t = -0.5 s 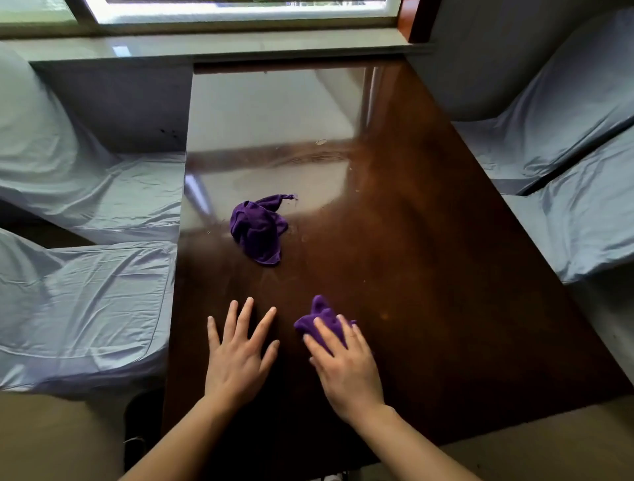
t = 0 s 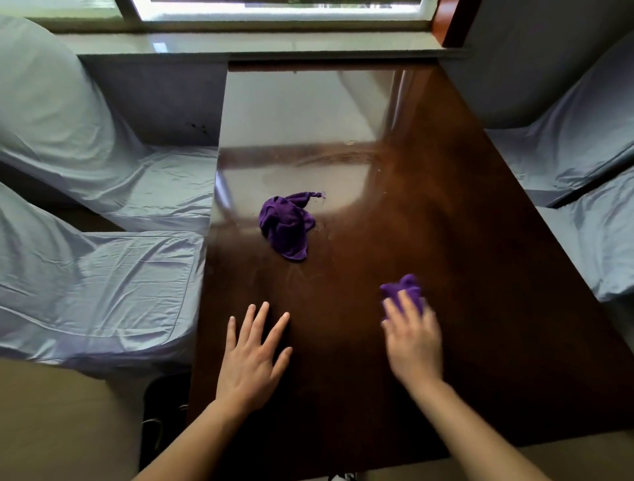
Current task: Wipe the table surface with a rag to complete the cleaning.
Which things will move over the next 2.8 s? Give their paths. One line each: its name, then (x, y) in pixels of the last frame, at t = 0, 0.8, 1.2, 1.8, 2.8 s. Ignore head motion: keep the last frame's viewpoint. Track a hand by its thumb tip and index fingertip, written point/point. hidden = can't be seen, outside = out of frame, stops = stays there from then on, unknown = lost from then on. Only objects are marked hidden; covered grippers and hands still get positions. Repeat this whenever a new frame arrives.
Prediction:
purple rag: (404, 296) (326, 233) (268, 270) (233, 202) (242, 220)
left hand: (285, 350)/(281, 315) (267, 334)/(260, 301) (241, 307)/(239, 285) (239, 304)/(230, 283) (240, 301)/(229, 282)
right hand: (376, 328)/(375, 308) (319, 265)/(312, 251) (261, 295)/(257, 279) (221, 221)/(225, 210) (274, 253)/(267, 235)

